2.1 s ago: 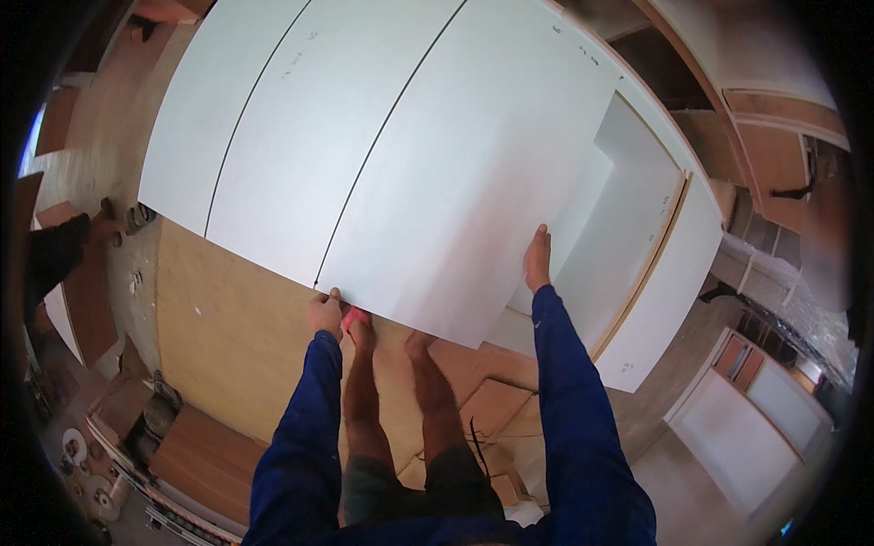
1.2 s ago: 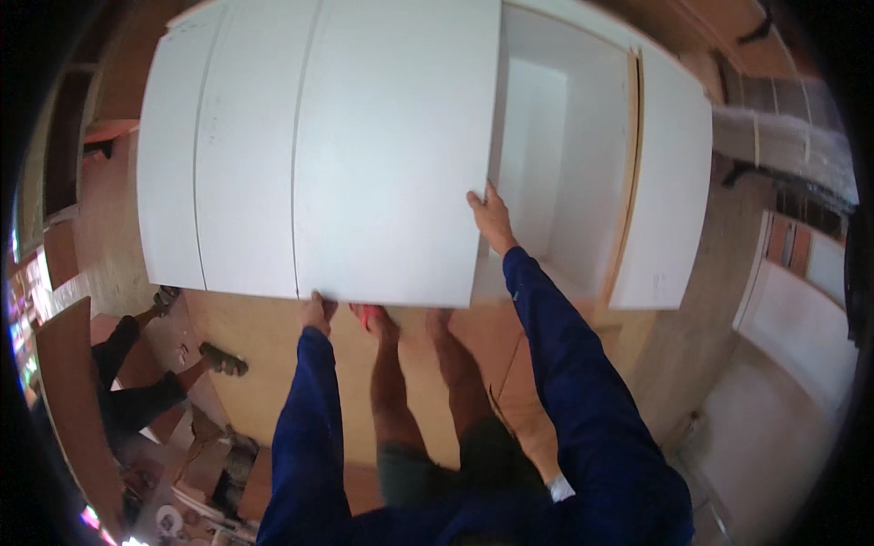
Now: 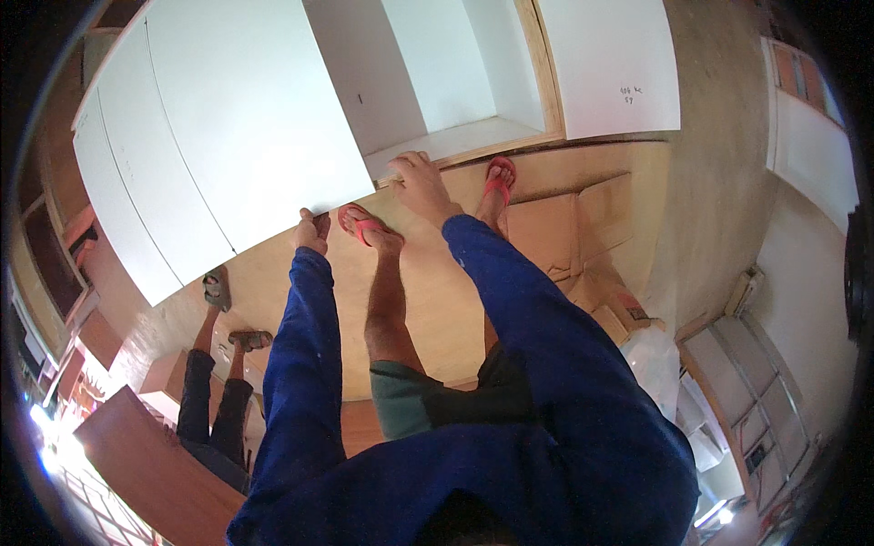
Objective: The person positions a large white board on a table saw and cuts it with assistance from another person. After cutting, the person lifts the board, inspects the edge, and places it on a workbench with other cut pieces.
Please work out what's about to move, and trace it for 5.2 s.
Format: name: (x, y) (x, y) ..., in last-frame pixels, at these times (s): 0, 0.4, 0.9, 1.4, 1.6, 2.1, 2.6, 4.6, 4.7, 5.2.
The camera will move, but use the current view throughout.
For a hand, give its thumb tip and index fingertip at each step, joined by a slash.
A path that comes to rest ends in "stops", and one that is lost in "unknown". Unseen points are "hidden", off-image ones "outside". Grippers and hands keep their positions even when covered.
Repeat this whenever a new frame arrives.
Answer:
white door panel marked along its end: (253, 102) (242, 67) stops
white door panel marked 57 in the middle: (157, 478) (157, 478) (157, 478) (157, 478) (157, 478) (157, 478) (157, 478) (157, 478) (157, 478) (261, 334)
small dark screw: (359, 98) (359, 98) (359, 98) (357, 106) (390, 79) (251, 37) (263, 36) hidden hidden hidden
left hand: (302, 209)/(313, 209) (408, 191)/(416, 198) (372, 113)/(372, 119) (360, 107)/(355, 114) (393, 84)/(389, 88) (261, 43)/(255, 40) (278, 45)/(272, 44) (448, 321)/(438, 313) (408, 386)/(410, 375) (387, 521)/(379, 499)
right hand: (396, 181)/(393, 164) (546, 44)/(550, 31) outside outside outside outside outside (463, 236)/(466, 245) (429, 248)/(435, 260) (291, 447)/(299, 436)

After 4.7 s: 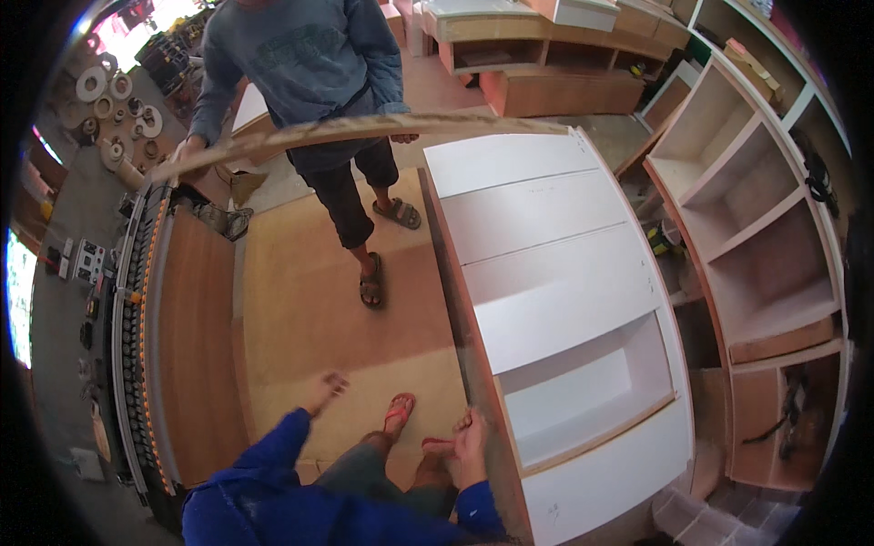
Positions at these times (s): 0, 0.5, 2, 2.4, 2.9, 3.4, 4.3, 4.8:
white door panel marked 57 in the middle: (348, 130) (394, 257) (547, 425) (615, 423) (585, 409) (589, 389) (596, 379) (591, 381)
left hand: (340, 378)/(344, 380) (167, 295)/(195, 298) (316, 379)/(321, 382) (396, 359)/(397, 362) (415, 373)/(428, 372) (478, 380)/(486, 379) (471, 367)/(468, 376) (424, 351)/(410, 366)
right hand: (475, 408)/(467, 412) (445, 320)/(419, 314) (552, 484)/(532, 480) (600, 500)/(581, 498) (609, 447)/(586, 453) (643, 413)/(623, 427) (564, 439)/(578, 446) (555, 447)/(579, 446)

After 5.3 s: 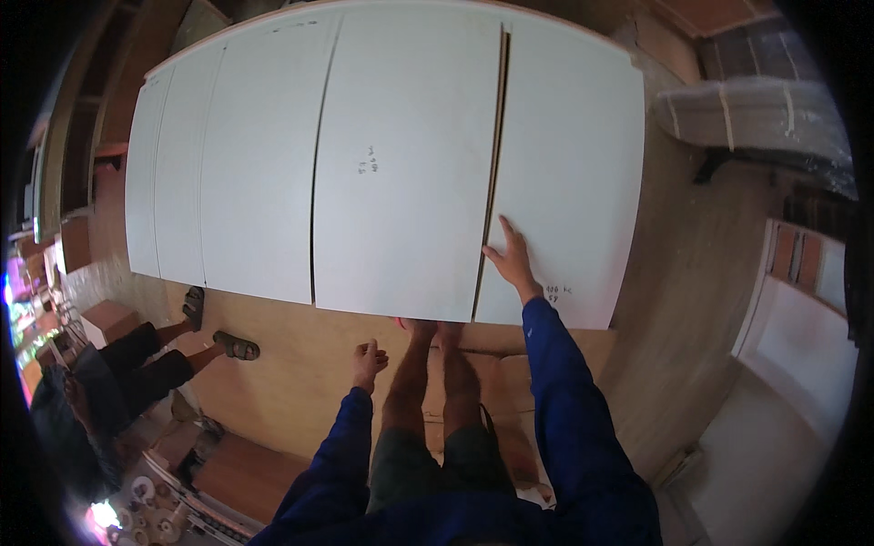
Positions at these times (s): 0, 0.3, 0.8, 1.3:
left hand: (372, 339)/(374, 345) (365, 346)/(370, 350) (348, 356)/(353, 359) (429, 313)/(426, 318)
right hand: (486, 248)/(501, 215) (521, 295)/(528, 292) (613, 308)/(618, 314) (608, 147)/(616, 142)

